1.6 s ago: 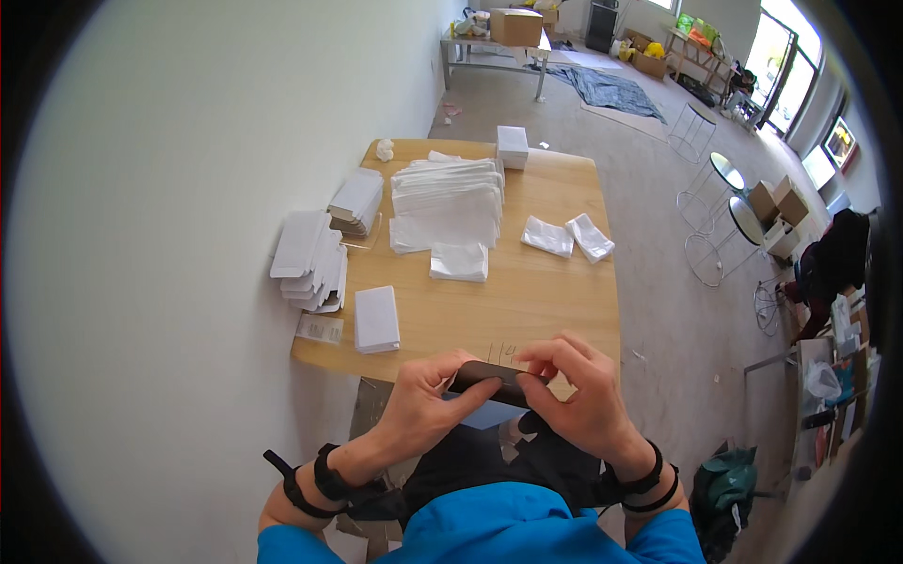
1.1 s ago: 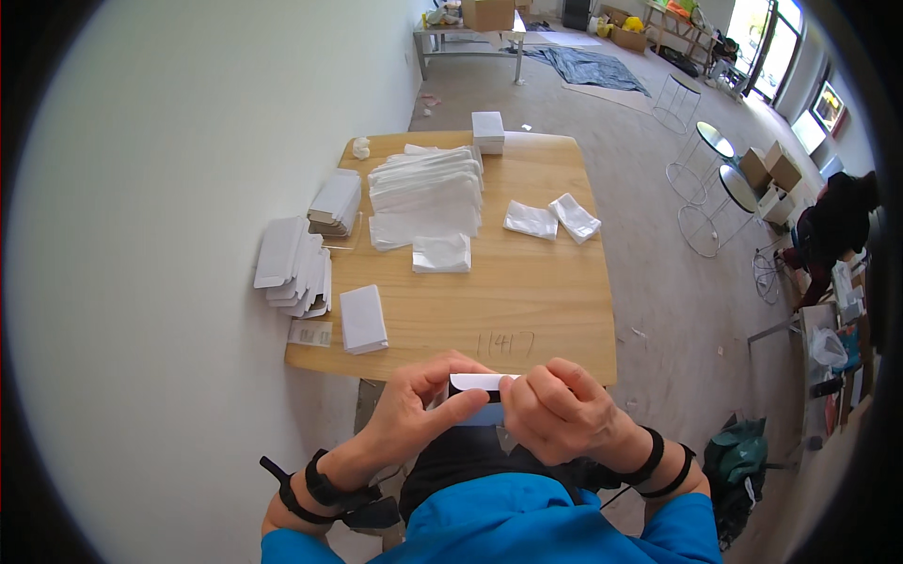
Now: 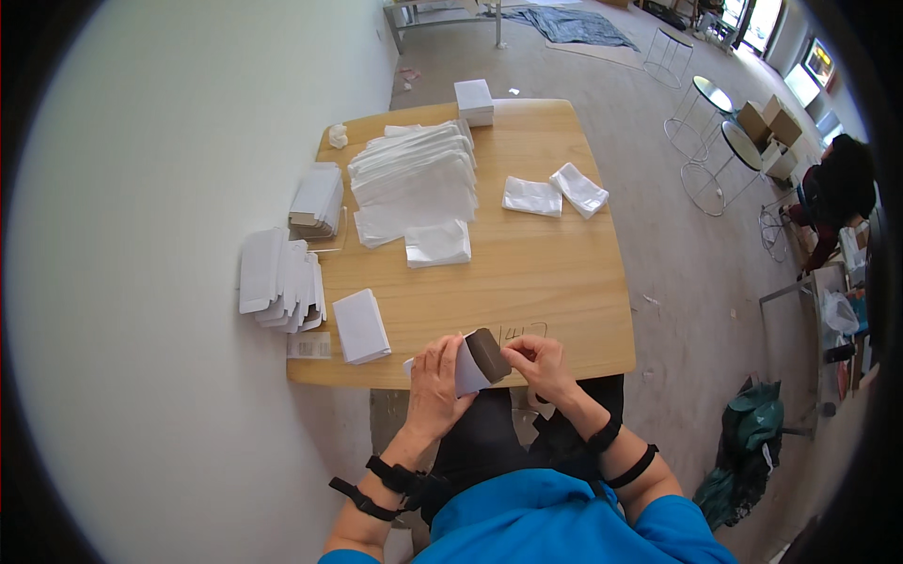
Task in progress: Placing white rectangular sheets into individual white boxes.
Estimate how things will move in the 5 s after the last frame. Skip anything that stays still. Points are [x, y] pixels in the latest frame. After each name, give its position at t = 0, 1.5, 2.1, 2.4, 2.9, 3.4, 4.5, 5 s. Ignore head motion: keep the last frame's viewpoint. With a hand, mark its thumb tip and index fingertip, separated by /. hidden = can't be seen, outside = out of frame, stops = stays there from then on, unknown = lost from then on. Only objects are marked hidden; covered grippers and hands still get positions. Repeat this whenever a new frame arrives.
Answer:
white cardboard box with open flap: [464, 365] [450, 343] stops
folded bundle of white sheets: [437, 244] [439, 244] [437, 244] [441, 248] [471, 319] [510, 418] hidden hidden
left hand: [471, 393]/[459, 337] [423, 264]/[412, 265] [427, 256]/[412, 258] [426, 259]/[423, 257] [425, 331]/[437, 322] [457, 421]/[460, 402] [483, 438]/[484, 427] [508, 443]/[510, 427]
right hand: [504, 354]/[503, 349] [466, 254]/[470, 250] [463, 254]/[466, 251] [464, 267]/[470, 262] [512, 339]/[459, 330] [506, 423]/[488, 406] [514, 446]/[506, 434] [535, 441]/[522, 431]

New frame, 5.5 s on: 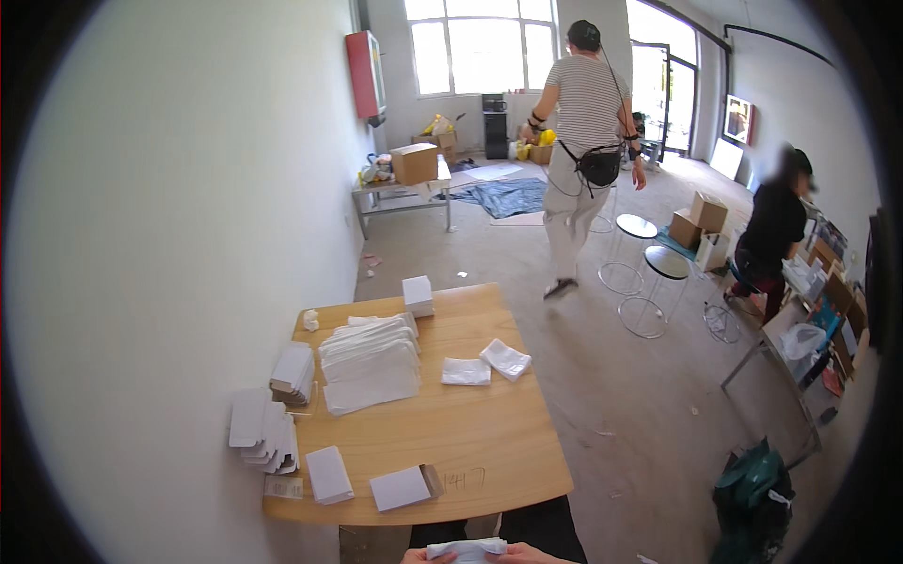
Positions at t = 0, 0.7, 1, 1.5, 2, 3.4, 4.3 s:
folded bundle of white sheets: [467, 550] [472, 537] [483, 529] [472, 522] [465, 530] [479, 532] [488, 547]
left hand: [451, 555]/[453, 549] [444, 537]/[451, 529] outside/[477, 527] [465, 520]/[476, 519] [460, 535]/[468, 514] [456, 549]/[451, 527] [471, 549]/[476, 548]
right hand: [484, 555]/[474, 554] [497, 534]/[485, 532] [504, 533]/[489, 523] [499, 527]/[488, 522] [491, 507]/[464, 518] [497, 546]/[491, 548] [507, 544]/[496, 545]

